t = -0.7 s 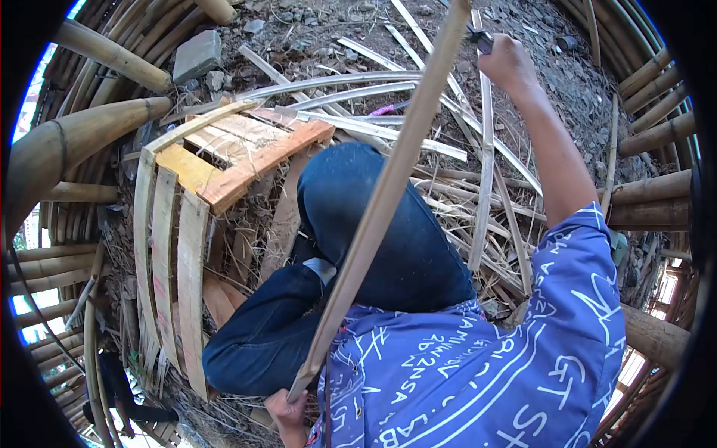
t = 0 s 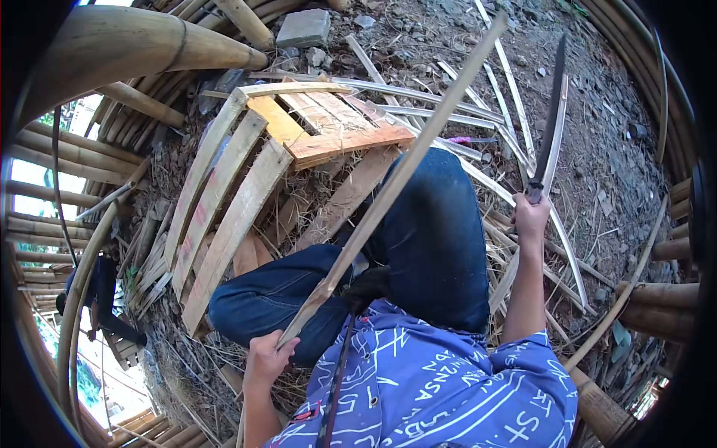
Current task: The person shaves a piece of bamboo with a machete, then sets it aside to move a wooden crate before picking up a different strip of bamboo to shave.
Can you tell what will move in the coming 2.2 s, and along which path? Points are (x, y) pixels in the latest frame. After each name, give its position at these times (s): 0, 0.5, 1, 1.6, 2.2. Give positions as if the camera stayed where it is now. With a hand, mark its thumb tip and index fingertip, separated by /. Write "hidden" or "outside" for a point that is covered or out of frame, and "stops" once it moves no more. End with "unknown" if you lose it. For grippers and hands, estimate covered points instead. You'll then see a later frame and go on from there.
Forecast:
machete with dark handle: (552, 118) (421, 101) (354, 214) (445, 62) (489, 169)
long flat bamboo strip: (397, 185) (449, 187) (442, 195) (446, 186) (449, 180)
left hand: (297, 336)/(289, 342) (333, 324)/(328, 337) (342, 331)/(337, 343) (343, 342)/(337, 355) (342, 328)/(340, 345)
right hand: (519, 190)/(523, 197) (496, 231)/(501, 226) (470, 245)/(480, 232) (530, 140)/(534, 136) (484, 247)/(488, 243)

